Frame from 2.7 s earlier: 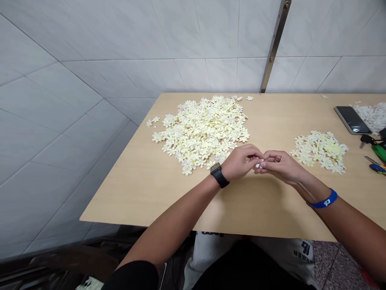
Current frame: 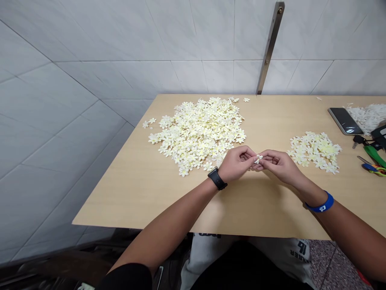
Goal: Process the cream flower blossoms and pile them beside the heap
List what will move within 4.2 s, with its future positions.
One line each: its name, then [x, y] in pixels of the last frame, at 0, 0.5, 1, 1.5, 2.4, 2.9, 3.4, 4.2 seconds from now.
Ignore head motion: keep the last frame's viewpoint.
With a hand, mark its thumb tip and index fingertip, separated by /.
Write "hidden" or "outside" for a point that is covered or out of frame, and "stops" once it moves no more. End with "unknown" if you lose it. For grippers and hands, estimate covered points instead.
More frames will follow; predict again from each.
right hand: [257, 161]/[256, 162] [253, 169]/[256, 164] [258, 162]/[256, 162] [260, 161]/[257, 160] [255, 166]/[259, 166] [259, 161]/[253, 160] [253, 169]/[255, 166] [258, 167]/[257, 166]

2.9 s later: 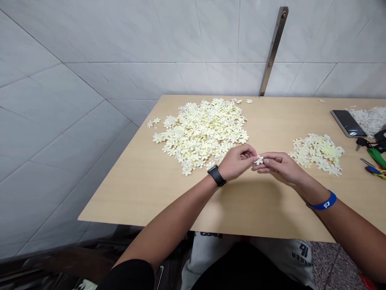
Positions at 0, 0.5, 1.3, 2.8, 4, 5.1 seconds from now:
right hand: [262, 161]/[255, 160] [255, 169]/[257, 167] [261, 167]/[259, 166] [261, 162]/[262, 162] [262, 160]/[261, 158] [264, 159]/[261, 160]

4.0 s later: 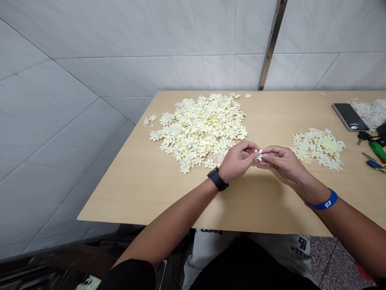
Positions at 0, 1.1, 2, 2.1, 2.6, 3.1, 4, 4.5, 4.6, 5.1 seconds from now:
left hand: [259, 154]/[260, 153] [260, 155]/[260, 151] [261, 158]/[259, 159] [262, 158]/[259, 159] [262, 160]/[259, 160] [259, 154]/[259, 155] [260, 156]/[258, 156] [260, 159]/[257, 159] [259, 159]/[257, 160] [262, 154]/[259, 152]
right hand: [261, 156]/[260, 154] [263, 156]/[260, 156] [263, 160]/[260, 159] [266, 157]/[259, 159] [257, 167]/[260, 162] [259, 155]/[261, 154] [259, 154]/[261, 154] [259, 156]/[260, 158] [260, 156]/[260, 157] [262, 151]/[263, 151]

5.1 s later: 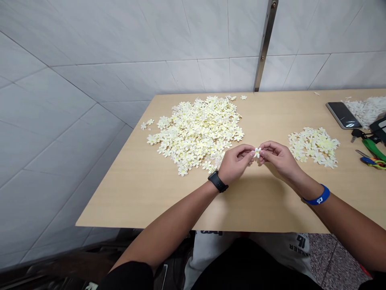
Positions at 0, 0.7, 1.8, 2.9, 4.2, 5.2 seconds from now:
left hand: [258, 154]/[256, 152] [258, 156]/[256, 156] [259, 156]/[257, 160] [259, 157]/[257, 160] [262, 161]/[260, 165] [261, 162]/[258, 166]
right hand: [258, 151]/[260, 151] [258, 155]/[258, 153] [259, 156]/[256, 157] [261, 156]/[256, 157] [264, 159]/[259, 160] [261, 163]/[259, 160]

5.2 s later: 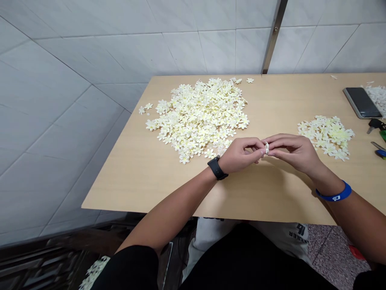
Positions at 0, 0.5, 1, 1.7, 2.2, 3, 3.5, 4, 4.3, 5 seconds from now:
small stack of cream blossoms: [267, 148] [267, 148] [264, 144] [258, 139] [262, 140] [264, 144] [264, 143] [257, 139] [257, 136] [264, 144]
cream flower blossom: hidden hidden hidden hidden hidden hidden hidden [273, 136] [315, 130] hidden
left hand: [269, 152]/[264, 156] [269, 152]/[264, 155] [262, 147]/[258, 152] [257, 139]/[252, 147] [264, 144]/[261, 149] [269, 145]/[262, 151] [269, 143]/[262, 150] [256, 138]/[252, 145] [255, 137]/[252, 143] [268, 143]/[262, 150]
right hand: [268, 153]/[265, 150] [270, 151]/[266, 150] [269, 146]/[265, 147] [306, 126]/[302, 127] [266, 145]/[262, 143] [264, 148]/[263, 149] [266, 147]/[263, 149] [279, 135]/[278, 139] [308, 128]/[302, 128] [266, 147]/[265, 146]

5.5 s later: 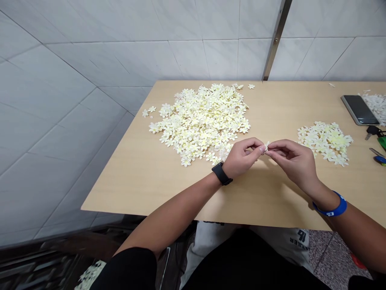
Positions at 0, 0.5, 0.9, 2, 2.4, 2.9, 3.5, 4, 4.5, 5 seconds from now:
small stack of cream blossoms: [267, 147] [267, 148] [266, 148] [260, 142] [260, 140] [267, 145] stops
cream flower blossom: hidden hidden hidden [277, 145] [325, 130] hidden hidden hidden hidden hidden
left hand: [269, 148]/[264, 153] [269, 148]/[264, 153] [269, 148]/[264, 154] [258, 146]/[255, 149] [258, 143]/[255, 147] [266, 148]/[266, 151] [268, 151]/[268, 154] stops
right hand: [267, 152]/[268, 150] [270, 150]/[267, 152] [271, 149]/[266, 153] [277, 139]/[279, 143] [317, 130]/[314, 131] [268, 149]/[266, 149] [267, 153]/[266, 153] [267, 153]/[266, 154] [267, 153]/[266, 154] [272, 151]/[267, 154]

